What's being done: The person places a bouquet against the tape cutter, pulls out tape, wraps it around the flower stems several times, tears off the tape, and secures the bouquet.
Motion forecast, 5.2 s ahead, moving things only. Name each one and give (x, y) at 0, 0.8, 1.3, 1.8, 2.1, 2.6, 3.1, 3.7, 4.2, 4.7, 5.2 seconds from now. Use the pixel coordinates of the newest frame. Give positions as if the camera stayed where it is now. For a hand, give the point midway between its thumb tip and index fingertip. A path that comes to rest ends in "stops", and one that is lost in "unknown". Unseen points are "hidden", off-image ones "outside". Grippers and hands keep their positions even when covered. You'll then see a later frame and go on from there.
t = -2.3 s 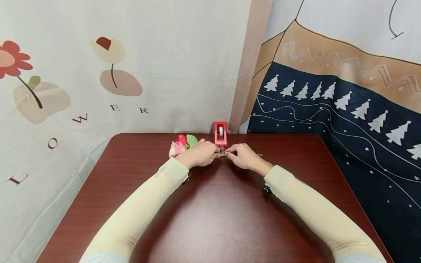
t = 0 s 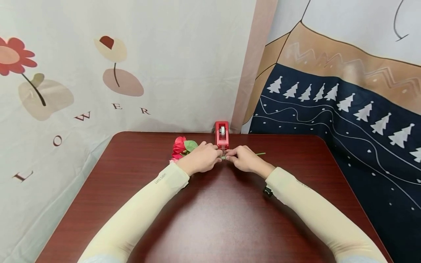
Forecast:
bouquet of red and pink roses: (189, 149) (191, 154) (190, 155) (190, 154) (190, 153) (191, 153) (191, 154) (191, 150) (192, 145) (199, 136) (209, 125)
left hand: (214, 160) (217, 168) (217, 168) (216, 167) (216, 166) (216, 167) (218, 169) (217, 167) (215, 163) (221, 156) (216, 155)
right hand: (219, 158) (224, 165) (219, 154) (219, 154) (219, 155) (220, 156) (221, 156) (226, 158) (226, 166) (228, 159) (230, 152)

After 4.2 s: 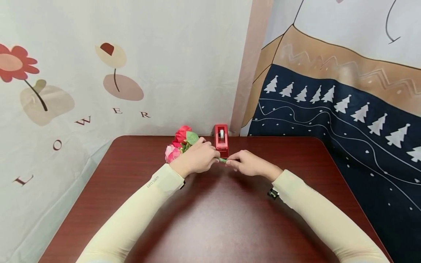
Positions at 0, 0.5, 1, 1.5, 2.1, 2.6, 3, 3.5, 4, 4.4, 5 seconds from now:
bouquet of red and pink roses: (189, 144) (196, 135) (206, 125) (204, 127) (206, 126) (208, 123) (210, 121) (212, 124) (210, 124) stops
left hand: (212, 162) (216, 155) (212, 154) (217, 151) (216, 155) (214, 155) stops
right hand: (222, 166) (225, 159) (226, 151) (225, 155) (226, 154) (227, 152) (226, 154) stops

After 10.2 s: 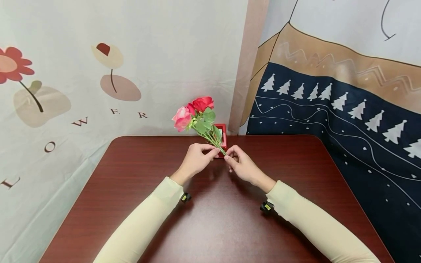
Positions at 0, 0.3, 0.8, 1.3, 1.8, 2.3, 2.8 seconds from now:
bouquet of red and pink roses: (205, 126) (205, 126) (205, 128) (184, 127) (171, 138) (173, 148) (170, 154)
left hand: (214, 151) (215, 151) (210, 153) (185, 150) (162, 164) (162, 169) (160, 157)
right hand: (219, 158) (219, 158) (215, 162) (226, 156) (230, 156) (229, 157) (229, 163)

